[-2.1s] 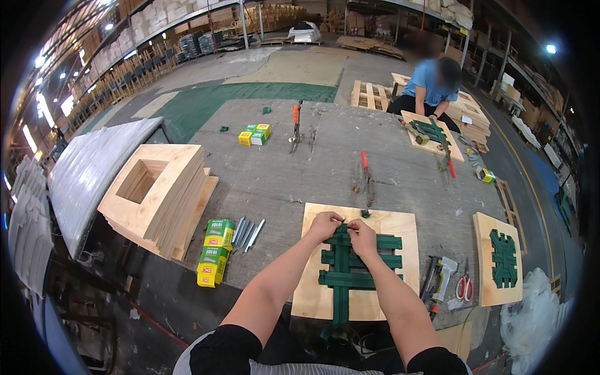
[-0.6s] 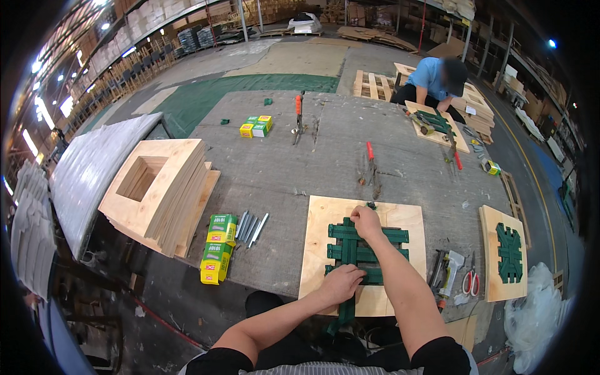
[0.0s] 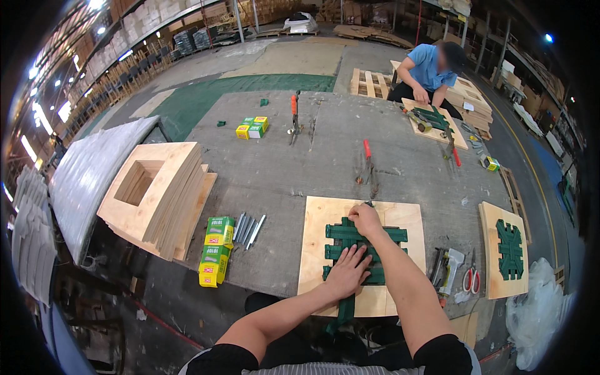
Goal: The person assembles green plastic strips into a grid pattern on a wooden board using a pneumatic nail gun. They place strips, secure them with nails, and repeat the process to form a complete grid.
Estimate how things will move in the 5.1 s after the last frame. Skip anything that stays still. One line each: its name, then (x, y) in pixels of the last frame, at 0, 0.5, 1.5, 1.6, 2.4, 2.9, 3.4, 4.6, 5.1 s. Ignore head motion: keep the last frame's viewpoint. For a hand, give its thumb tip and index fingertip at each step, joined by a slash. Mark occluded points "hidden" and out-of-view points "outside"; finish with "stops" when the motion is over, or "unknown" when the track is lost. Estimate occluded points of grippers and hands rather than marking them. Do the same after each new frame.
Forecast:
silver pneumatic nail gun: (448, 269) (448, 269) (447, 265) (447, 266) (380, 234) (364, 228) (360, 231) (363, 233) (399, 241)
left hand: (368, 270)/(370, 252) (357, 239)/(350, 221) (355, 234)/(349, 218) (354, 234)/(349, 218) (353, 235)/(351, 219) (349, 235)/(350, 219) (347, 233)/(349, 219) (343, 231)/(341, 223) (342, 231)/(341, 224)
right hand: (350, 216)/(350, 215) (349, 215)/(350, 213) (445, 267)/(455, 269) (444, 267)/(455, 267) (372, 220)/(374, 220) (352, 216)/(356, 218) (349, 218)/(353, 220) (352, 220)/(357, 221) (398, 221)/(399, 223)

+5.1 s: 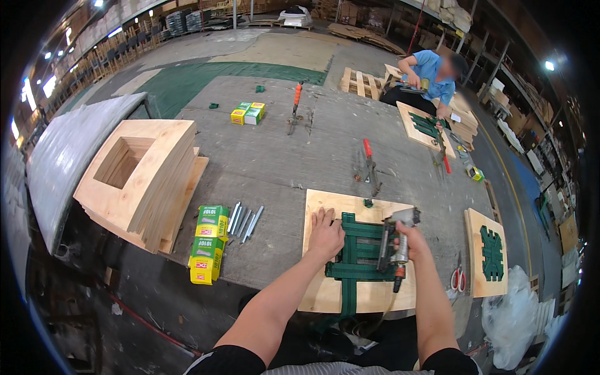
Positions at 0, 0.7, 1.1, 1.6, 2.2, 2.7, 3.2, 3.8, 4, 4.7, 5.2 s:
silver pneumatic nail gun: (397, 240) (418, 250) stops
left hand: (341, 227)/(339, 220) (302, 271)/(304, 266) (342, 308)/(340, 305) (346, 341)/(351, 344) (328, 309)/(346, 283) (332, 309)/(355, 287) (330, 307)/(355, 292) (329, 308)/(354, 295) (329, 308)/(354, 295) (329, 313)/(355, 299) (342, 312)/(341, 307)
right hand: (396, 221)/(395, 223) (428, 257)/(429, 255) (397, 290)/(393, 286) (348, 282)/(332, 287) (341, 284)/(333, 293) (339, 304)/(331, 313) (340, 310)/(332, 318) (338, 314)/(330, 321) (338, 314)/(330, 322) (337, 311)/(330, 319) (333, 309)/(330, 306)

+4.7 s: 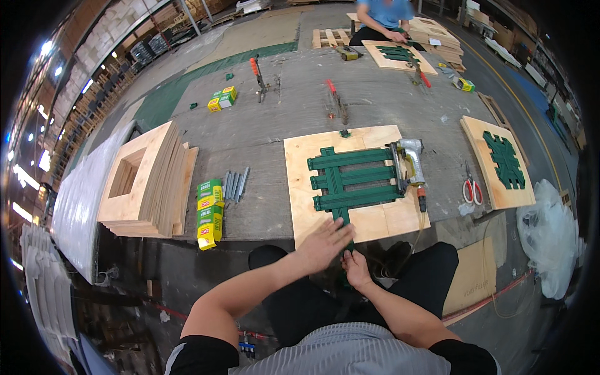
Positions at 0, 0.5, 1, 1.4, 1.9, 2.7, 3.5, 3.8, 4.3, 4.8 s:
silver pneumatic nail gun: (410, 165) (410, 165) (410, 165) (420, 165) (408, 176) (356, 238) (348, 242) (367, 237) (381, 246) (359, 234)
green webbing strip: (335, 187) (336, 187) (333, 189) (347, 186) (341, 187) (346, 186) (347, 184) (342, 182) (333, 185) (337, 182)
left hand: (334, 252)/(354, 231) (349, 249)/(350, 246) (347, 243)/(344, 236) (357, 247)/(355, 234) (350, 245)/(348, 233) (352, 247)/(352, 233) (353, 244)/(351, 235) (353, 244)/(352, 237) (337, 220)/(347, 223) (337, 185)/(345, 195)
right hand: (345, 250)/(341, 260) (343, 249)/(341, 249) (356, 259)/(356, 255) (423, 162)/(429, 161) (403, 163)/(410, 165) (351, 234)/(357, 224) (340, 239)/(347, 229) (361, 232)/(367, 225) (372, 237)/(378, 230) (352, 228)/(358, 224)

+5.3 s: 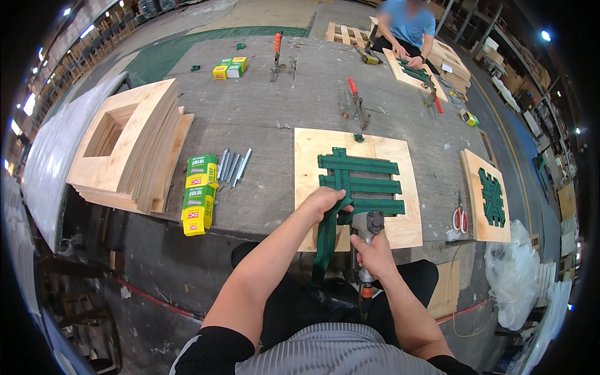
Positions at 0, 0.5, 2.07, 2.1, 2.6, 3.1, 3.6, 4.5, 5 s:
silver pneumatic nail gun: (366, 245) (360, 243) (437, 209) (437, 209) (437, 209) (437, 209) (437, 209) (437, 209) (424, 207)
red and white scissors: (460, 215) (460, 215) (460, 215) (460, 215) (467, 208) (400, 232) (379, 230) (457, 214) (463, 228)
green webbing strip: (342, 185) (342, 184) (328, 184) (324, 185) (340, 182) stops
left hand: (345, 190)/(350, 201) (345, 190)/(350, 200) (328, 192)/(326, 204) (327, 193)/(325, 204) (342, 187)/(340, 199) (342, 192)/(341, 204) (341, 195)/(339, 207) (309, 251)/(310, 249) (301, 236)/(309, 246)
right hand: (352, 238)/(360, 230) (348, 236)/(354, 230) (435, 200)/(435, 206) (442, 202)/(443, 206) (461, 209)/(470, 199) (391, 239)/(394, 218) (369, 235)/(368, 217) (442, 214)/(451, 206) (413, 205)/(417, 207)

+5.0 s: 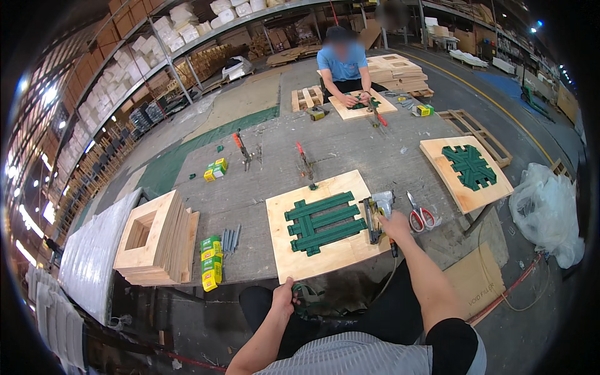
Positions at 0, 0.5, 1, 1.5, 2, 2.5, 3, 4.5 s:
silver pneumatic nail gun: (382, 215) (402, 203) (405, 204) stops
green webbing strip: (301, 293) (303, 299) (297, 297) (297, 282) (338, 253) (347, 250) (342, 241) (344, 226)
left hand: (290, 275)/(299, 282) (289, 278)/(298, 284) (284, 275)/(293, 281) (289, 260)/(290, 253) (326, 229)/(321, 212) (341, 235)/(337, 231) (343, 236)/(339, 235) (338, 204)/(335, 202)
right hand: (381, 217)/(389, 217) (403, 204)/(412, 198) (406, 198)/(415, 186) (341, 271)/(341, 264) (349, 283)/(349, 285) (353, 268)/(354, 258) (341, 233)/(337, 237) (346, 247)/(345, 250)

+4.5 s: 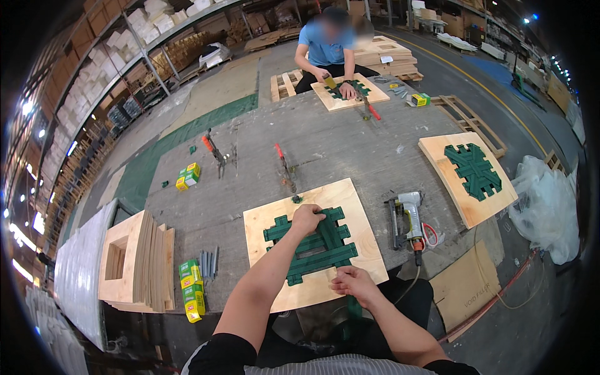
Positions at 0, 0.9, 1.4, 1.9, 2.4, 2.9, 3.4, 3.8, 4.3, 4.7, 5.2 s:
green webbing strip: (334, 244) (334, 267) (325, 237) (327, 235) (330, 240) (332, 245) stops
left hand: (326, 218)/(321, 214) (317, 210)/(314, 212) (317, 205)/(314, 194) (317, 204)/(313, 202) (317, 208)/(314, 210) (318, 205)/(317, 209) (313, 209)/(312, 206) (317, 211)/(315, 210) (317, 208)/(314, 209) (317, 209)/(315, 204) (324, 222)/(319, 209)
right hand: (338, 272)/(336, 271) (328, 212)/(317, 217) (318, 276)/(318, 266) (322, 271)/(320, 264) (327, 287)/(326, 280) (329, 206)/(329, 202) (325, 208)/(323, 206) (326, 204)/(324, 202) stops

